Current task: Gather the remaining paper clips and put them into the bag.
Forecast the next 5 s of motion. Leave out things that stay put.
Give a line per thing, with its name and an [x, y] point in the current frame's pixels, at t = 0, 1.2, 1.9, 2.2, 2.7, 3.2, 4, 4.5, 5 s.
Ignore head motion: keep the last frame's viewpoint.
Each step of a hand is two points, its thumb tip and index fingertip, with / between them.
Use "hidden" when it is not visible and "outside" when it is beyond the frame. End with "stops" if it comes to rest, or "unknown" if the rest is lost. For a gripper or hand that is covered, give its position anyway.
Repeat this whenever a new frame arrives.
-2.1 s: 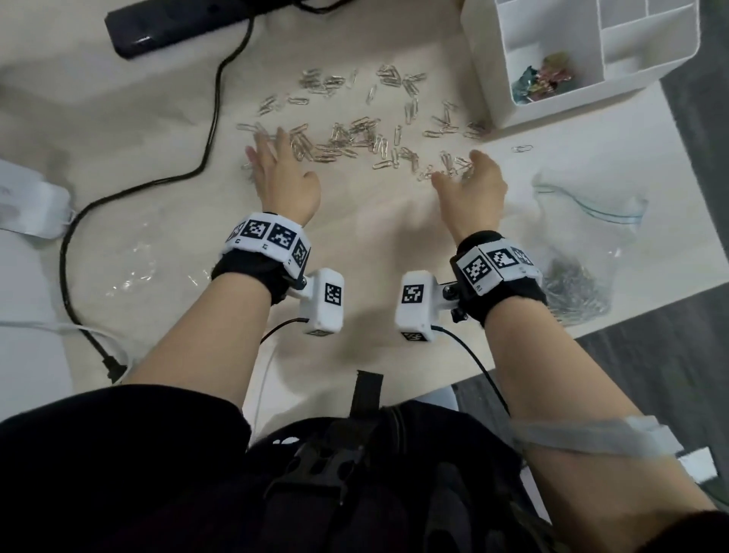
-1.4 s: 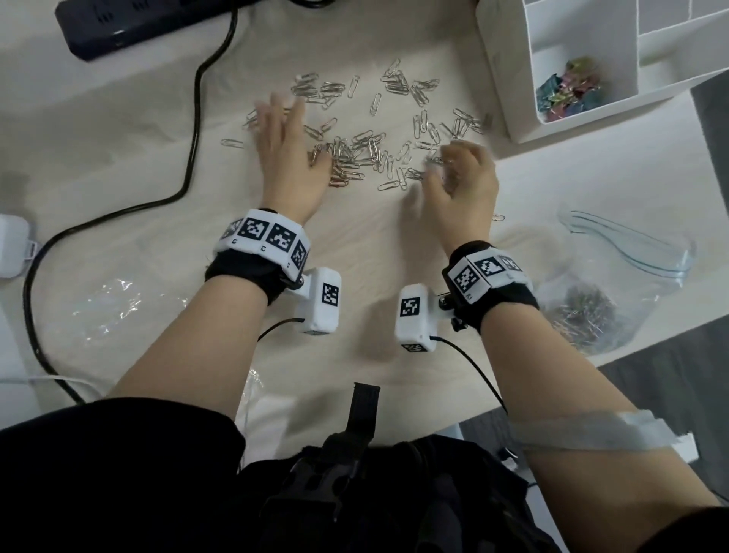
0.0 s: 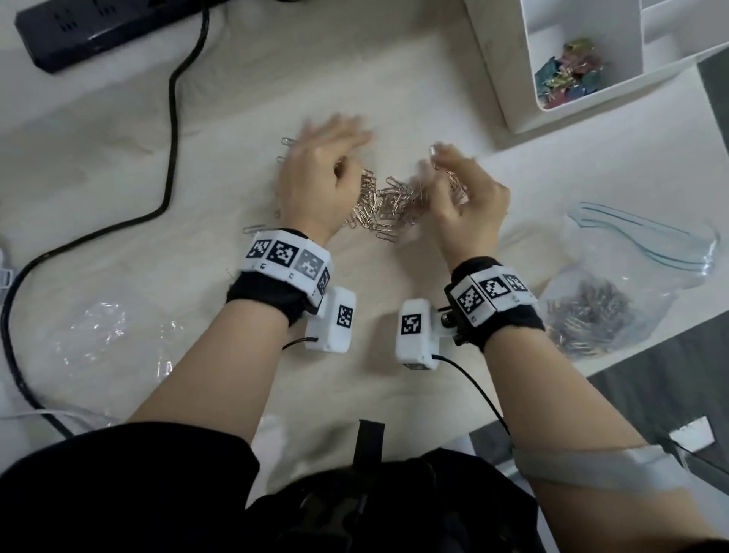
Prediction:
bunch of silver paper clips: [383, 201] [383, 272] [468, 360] [454, 369] stops
clear plastic zip bag: [621, 279] [621, 279] [621, 279] [621, 279] [619, 326] [728, 456] [679, 509] [605, 456] [564, 451]
left hand: [348, 152]/[370, 129] [356, 234]/[349, 192] [451, 330]/[448, 283] [478, 310]/[481, 258] [632, 342]/[665, 307] outside outside outside/[657, 539] [574, 531]/[583, 512]
right hand: [440, 168]/[430, 159] [401, 283]/[392, 240] [546, 327]/[534, 293] [656, 277]/[709, 208] [681, 370]/[675, 362] outside outside/[699, 477] [647, 465]/[661, 463] [609, 465]/[594, 461]

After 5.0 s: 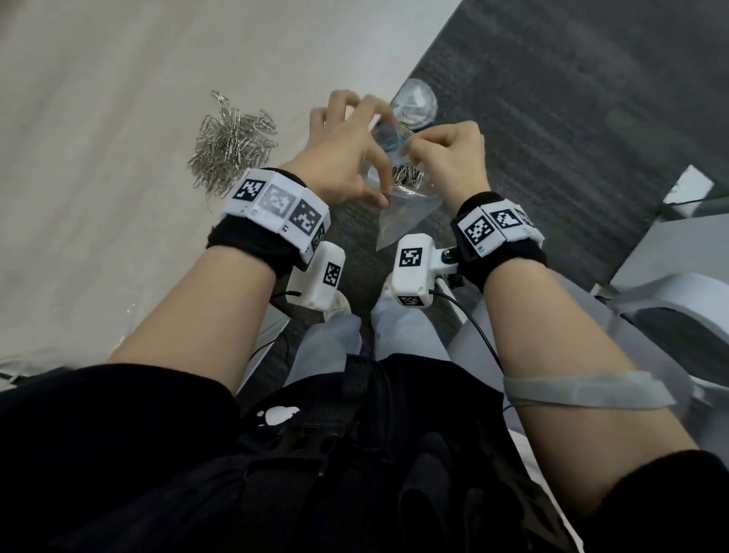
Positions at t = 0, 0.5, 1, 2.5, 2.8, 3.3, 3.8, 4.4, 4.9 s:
bunch of silver paper clips: [231, 145] [231, 145] [231, 145] [231, 145] [231, 145] [231, 145] [231, 145] [231, 145] [249, 135]
clear plastic zip bag: [404, 182] [389, 194] [380, 192] [380, 210] [386, 209] [374, 209] [364, 214] [359, 216] [351, 213]
left hand: [394, 212]/[392, 193] [383, 184]/[378, 171] [368, 194]/[366, 183] [367, 231]/[359, 217] [376, 230]/[364, 220] [363, 232]/[360, 223] [356, 244]/[355, 235] [352, 222]/[345, 210] [240, 136]/[214, 102]
right hand: [411, 151]/[400, 158] [403, 152]/[395, 136] [362, 226]/[370, 163] [360, 214]/[378, 207] [364, 218]/[394, 202] [349, 222]/[400, 200] [344, 225]/[385, 200] [336, 225]/[377, 200] [330, 225]/[367, 200]

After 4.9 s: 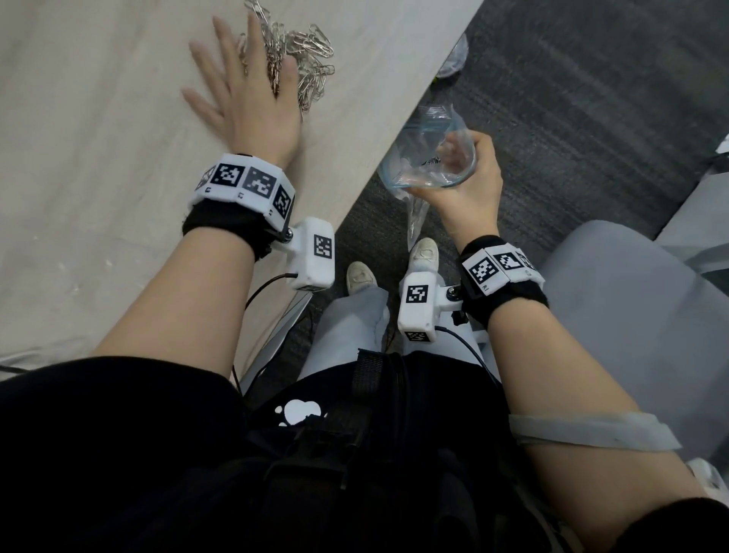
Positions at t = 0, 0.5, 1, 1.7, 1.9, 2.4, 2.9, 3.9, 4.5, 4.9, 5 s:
bunch of silver paper clips: [296, 59] [338, 61] [337, 72] [374, 86] [382, 90] [401, 89] [383, 105] [387, 126] [397, 121] [409, 123] [404, 125]
clear plastic zip bag: [424, 160] [421, 150] [413, 153] [413, 146] stops
left hand: [286, 60]/[249, 15] [348, 81]/[331, 29] [319, 70]/[293, 20] [377, 116]/[367, 65] [387, 126]/[384, 79] [405, 93]/[422, 50] [401, 102]/[397, 46] [395, 99]/[390, 37] [385, 146]/[401, 98] [386, 137]/[413, 99] [381, 115]/[400, 82]
right hand: [401, 176]/[449, 140] [394, 170]/[441, 133] [381, 169]/[423, 129] [373, 160]/[417, 118] [370, 162]/[417, 115] [380, 157]/[420, 116] [374, 158]/[419, 114] stops

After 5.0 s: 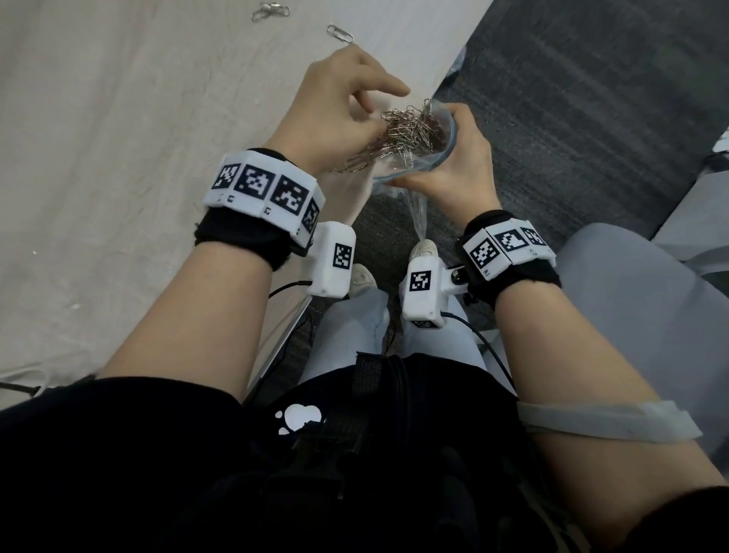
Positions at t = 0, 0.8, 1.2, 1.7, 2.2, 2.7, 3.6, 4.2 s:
bunch of silver paper clips: [408, 133] [418, 126] [409, 135] [411, 134] [416, 130] [426, 139] [425, 135] [423, 143]
left hand: [386, 125]/[405, 91] [426, 151]/[426, 94] [392, 123]/[384, 81] [373, 166]/[375, 101] [396, 153]/[426, 109] [406, 138]/[423, 104] [313, 43]/outside [386, 119]/[413, 85]

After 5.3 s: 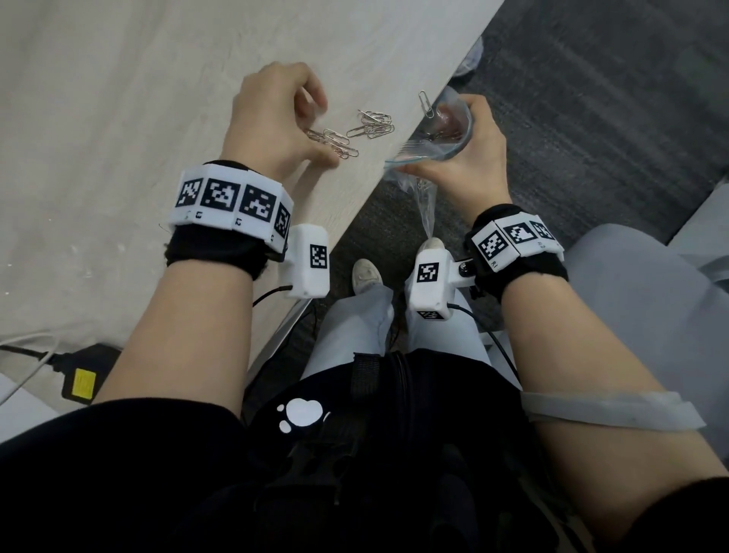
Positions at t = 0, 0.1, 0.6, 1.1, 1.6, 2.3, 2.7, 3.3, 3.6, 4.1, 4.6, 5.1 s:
clear plastic zip bag: [433, 141] [433, 141] [435, 139] [436, 139] [438, 143] [458, 155] [516, 123] outside outside outside outside outside
left hand: [355, 157]/[329, 110] [361, 150]/[343, 110] [414, 130]/[426, 66] [423, 136]/[444, 115] [400, 127]/[408, 103] [391, 139]/[436, 120] [466, 165]/[485, 128] outside outside outside outside outside
right hand: [393, 161]/[439, 113] [391, 161]/[439, 112] [395, 154]/[438, 112] [396, 149]/[440, 112] [397, 161]/[445, 116] [428, 172]/[480, 129] [479, 137]/[552, 86] outside outside outside outside outside

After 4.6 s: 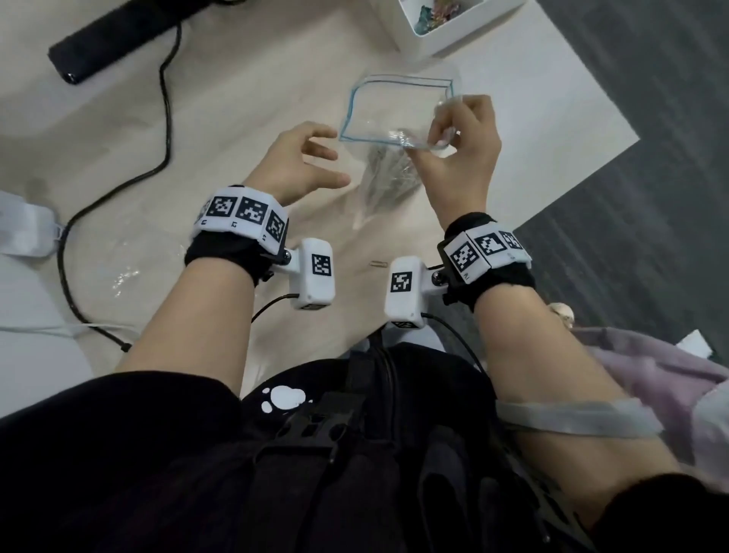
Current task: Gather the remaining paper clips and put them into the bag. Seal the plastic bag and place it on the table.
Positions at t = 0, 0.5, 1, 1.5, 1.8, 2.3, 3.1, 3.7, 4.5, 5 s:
bunch of silver paper clips: [390, 174] [442, 229] [504, 390] hidden hidden hidden hidden hidden [453, 312] [357, 193]
clear plastic zip bag: [394, 139] [459, 192] [514, 350] [454, 342] [447, 337] [435, 328] [427, 325] [440, 344] [474, 274] [366, 158]
left hand: [352, 181]/[339, 138] [374, 203]/[390, 121] [428, 311]/[474, 257] [380, 285]/[402, 254] [359, 279]/[382, 241] [380, 261]/[382, 252] [422, 302]/[432, 298] [405, 353]/[435, 329] [501, 254]/[466, 263] [354, 154]/[316, 147]
right hand: [401, 142]/[426, 147] [458, 177]/[507, 197] [529, 338]/[575, 363] [458, 342]/[499, 370] [455, 347]/[485, 373] [439, 334]/[469, 358] [426, 326]/[455, 344] [447, 341]/[480, 363] [481, 268]/[510, 256] [416, 150]/[437, 139]

